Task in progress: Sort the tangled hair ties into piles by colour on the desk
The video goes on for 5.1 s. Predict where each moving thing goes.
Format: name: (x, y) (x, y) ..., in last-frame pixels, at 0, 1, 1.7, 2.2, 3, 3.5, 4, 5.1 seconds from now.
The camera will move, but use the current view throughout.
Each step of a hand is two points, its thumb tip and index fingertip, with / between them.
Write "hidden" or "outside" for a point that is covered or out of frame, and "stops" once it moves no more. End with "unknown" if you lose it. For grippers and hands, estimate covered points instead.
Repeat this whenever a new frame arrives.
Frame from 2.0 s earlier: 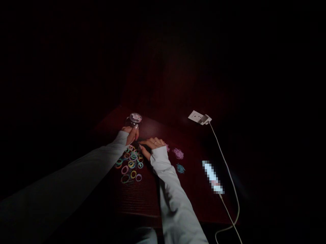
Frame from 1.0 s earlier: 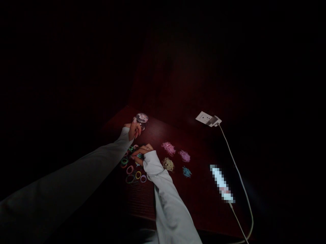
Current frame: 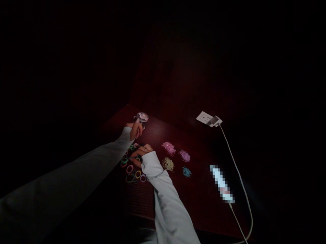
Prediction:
left hand: (140, 117)/(139, 134) (143, 120)/(140, 134) (154, 136)/(145, 144) (155, 136)/(147, 144) (153, 136)/(145, 144) (153, 135)/(145, 143) (152, 135)/(146, 142) (151, 130)/(144, 139)
right hand: (126, 159)/(129, 158) (127, 160)/(129, 159) (147, 139)/(148, 142) unknown

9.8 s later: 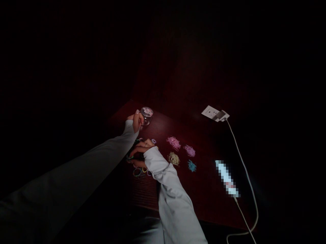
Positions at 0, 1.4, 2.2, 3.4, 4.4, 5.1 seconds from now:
left hand: (137, 106)/(141, 123) (135, 101)/(138, 120) (137, 102)/(140, 121) (158, 125)/(151, 138) (154, 117)/(149, 133) (136, 105)/(139, 122)
right hand: (127, 161)/(129, 159) (135, 149)/(134, 146) (130, 149)/(133, 149) (193, 140)/(195, 145) (196, 142)/(201, 150) (127, 160)/(132, 160)

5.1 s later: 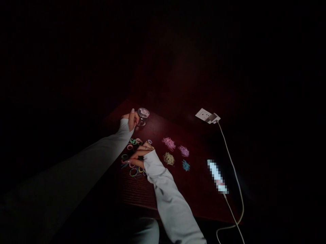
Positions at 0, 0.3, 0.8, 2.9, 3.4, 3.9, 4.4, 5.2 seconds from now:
small blue hair tie: hidden hidden (124, 166) (196, 160) (190, 160) hidden hidden hidden
left hand: (133, 105)/(136, 122) (135, 107)/(136, 122) (137, 107)/(137, 123) (141, 111)/(139, 125) (140, 110)/(138, 125) (140, 111)/(138, 125) (152, 133)/(145, 140) unknown
right hand: (123, 160)/(127, 160) (122, 162)/(124, 160) (122, 168)/(123, 161) (198, 159)/(197, 161) (192, 159)/(189, 160) (147, 141)/(144, 141) (155, 143)/(154, 144) (140, 150)/(140, 150)

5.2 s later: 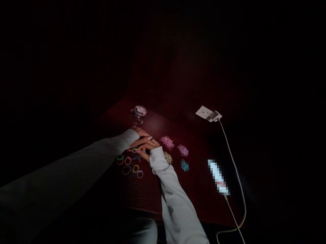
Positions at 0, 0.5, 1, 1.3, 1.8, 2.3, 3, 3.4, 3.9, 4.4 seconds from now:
right hand: (136, 150)/(136, 150) (144, 140)/(143, 147) (145, 140)/(144, 144) (146, 141)/(144, 141) (143, 154)/(147, 157) (138, 165)/(141, 154) (130, 165)/(137, 153) (134, 159)/(136, 157) (129, 171)/(136, 156) (133, 167)/(135, 158)

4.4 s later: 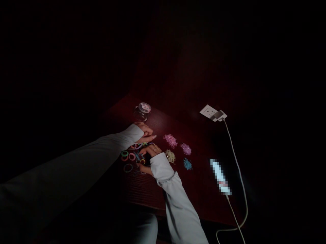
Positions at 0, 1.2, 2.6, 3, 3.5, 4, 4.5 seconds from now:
bunch of small blue hair ties: hidden (146, 149) (158, 142) stops
small blue hair tie: hidden hidden hidden hidden (162, 140) (183, 138) (194, 163)
left hand: (153, 136)/(142, 137) (155, 131)/(144, 136) (159, 140)/(159, 140) (158, 140)/(160, 141) unknown
right hand: (137, 164)/(139, 155) (143, 150)/(144, 151) (158, 142)/(157, 141) (160, 140)/(160, 141) (164, 139)/(162, 143) (186, 140)/(183, 141) (195, 161)/(194, 164)

